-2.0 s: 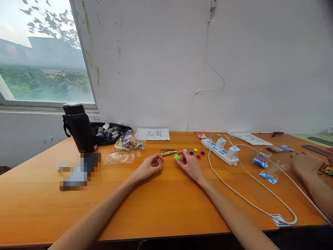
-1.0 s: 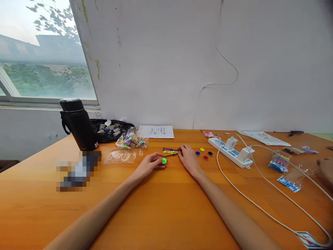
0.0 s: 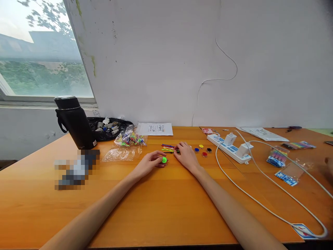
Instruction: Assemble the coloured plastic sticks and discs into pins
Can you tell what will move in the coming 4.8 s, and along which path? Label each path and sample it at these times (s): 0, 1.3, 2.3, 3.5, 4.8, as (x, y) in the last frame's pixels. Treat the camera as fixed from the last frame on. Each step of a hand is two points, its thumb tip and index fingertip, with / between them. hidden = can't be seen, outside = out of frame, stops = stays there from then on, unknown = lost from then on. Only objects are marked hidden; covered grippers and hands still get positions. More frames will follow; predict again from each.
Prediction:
green plastic disc: (164, 160) (164, 161) (164, 161) (157, 149) (158, 150)
green plastic stick: (168, 151) (169, 148) (166, 145) (160, 143) (156, 149)
left hand: (165, 158)/(166, 157) (166, 158)/(167, 158) (166, 159)/(167, 158) (156, 148)/(158, 146) (160, 152)/(161, 148)
right hand: (176, 150)/(176, 151) (177, 150)/(175, 150) (174, 146)/(173, 147) (168, 147)/(167, 147) (162, 155)/(161, 155)

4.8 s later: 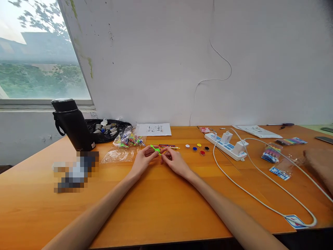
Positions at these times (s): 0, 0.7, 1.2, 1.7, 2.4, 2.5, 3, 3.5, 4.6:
green plastic disc: (157, 150) (158, 150) (133, 161) (111, 172) stops
green plastic stick: (155, 149) (158, 151) (132, 161) (109, 174) stops
white plastic disc: (187, 146) (187, 146) (187, 146) (187, 146) (187, 146) (186, 146) (180, 145) (160, 156) (161, 157)
left hand: (159, 152)/(160, 148) (158, 151)/(158, 148) (133, 159)/(135, 155) (114, 170)/(112, 170) (158, 150)/(152, 157) (160, 151)/(155, 158) (159, 157)/(160, 153) (165, 157)/(162, 155) (165, 158)/(164, 157)
right hand: (161, 155)/(160, 155) (157, 161)/(157, 162) (161, 158)/(161, 160) (161, 158)/(161, 160) (171, 151)/(170, 153) (181, 148)/(178, 146) (180, 147)/(178, 145) (175, 149)/(171, 148) (182, 145)/(180, 147)

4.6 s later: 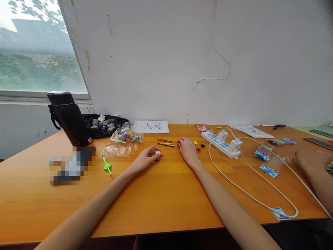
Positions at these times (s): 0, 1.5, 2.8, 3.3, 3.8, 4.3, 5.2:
white plastic disc: (158, 153) (156, 146) (161, 146) (161, 153) (154, 146) (157, 150) (121, 161)
white plastic stick: (171, 144) (154, 145) (163, 145) (160, 155) (153, 147) (157, 151) (120, 162)
left hand: (162, 154)/(161, 153) (159, 149)/(159, 143) (159, 148)/(160, 145) (164, 153)/(164, 151) (157, 145)/(156, 145) (160, 150)/(159, 150) (126, 162)/(121, 162)
right hand: (179, 142)/(177, 144) (162, 151)/(163, 149) (166, 141)/(165, 143) (164, 144)/(161, 146) (169, 142)/(166, 146) (169, 144)/(165, 148) (169, 148)/(165, 149)

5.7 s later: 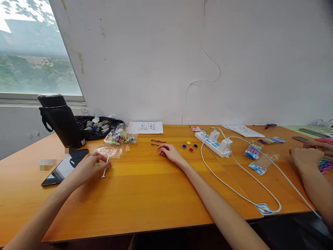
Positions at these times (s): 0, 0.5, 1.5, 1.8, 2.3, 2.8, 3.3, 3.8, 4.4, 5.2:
blue plastic disc: (184, 146) (184, 146) (180, 146) (167, 144) (149, 152) (151, 153) (151, 152) (148, 147) stops
blue plastic stick: hidden hidden (156, 140) (156, 140) (156, 140) (156, 140) (159, 138) (151, 140) (146, 143) (144, 146)
left hand: (112, 162)/(108, 165) (110, 164)/(108, 161) (149, 157)/(150, 159) (151, 154)/(152, 152) (150, 151)/(151, 150) (151, 152)/(151, 150) (151, 152)/(151, 150) (148, 148)/(150, 145) (146, 146)/(148, 142) (149, 148)/(150, 140)
right hand: (162, 149)/(158, 150) (161, 149)/(158, 150) (182, 147)/(179, 146) (166, 146)/(165, 144) (155, 148)/(153, 148) (164, 145)/(161, 144) (166, 142)/(163, 143) (161, 141)/(160, 141) (156, 143)/(156, 143) (155, 145)/(154, 145)

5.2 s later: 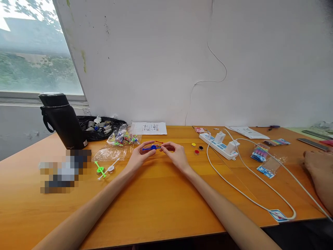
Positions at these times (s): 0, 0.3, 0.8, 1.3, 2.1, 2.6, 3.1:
blue plastic stick: (151, 148) (149, 148) (148, 149) (157, 152) (103, 155) (113, 165) (115, 163)
left hand: (156, 150)/(156, 142) (155, 149)/(155, 144) (154, 149)/(154, 145) (160, 156)/(162, 150) (113, 155)/(112, 156) (116, 166)/(114, 169) (120, 165)/(114, 165)

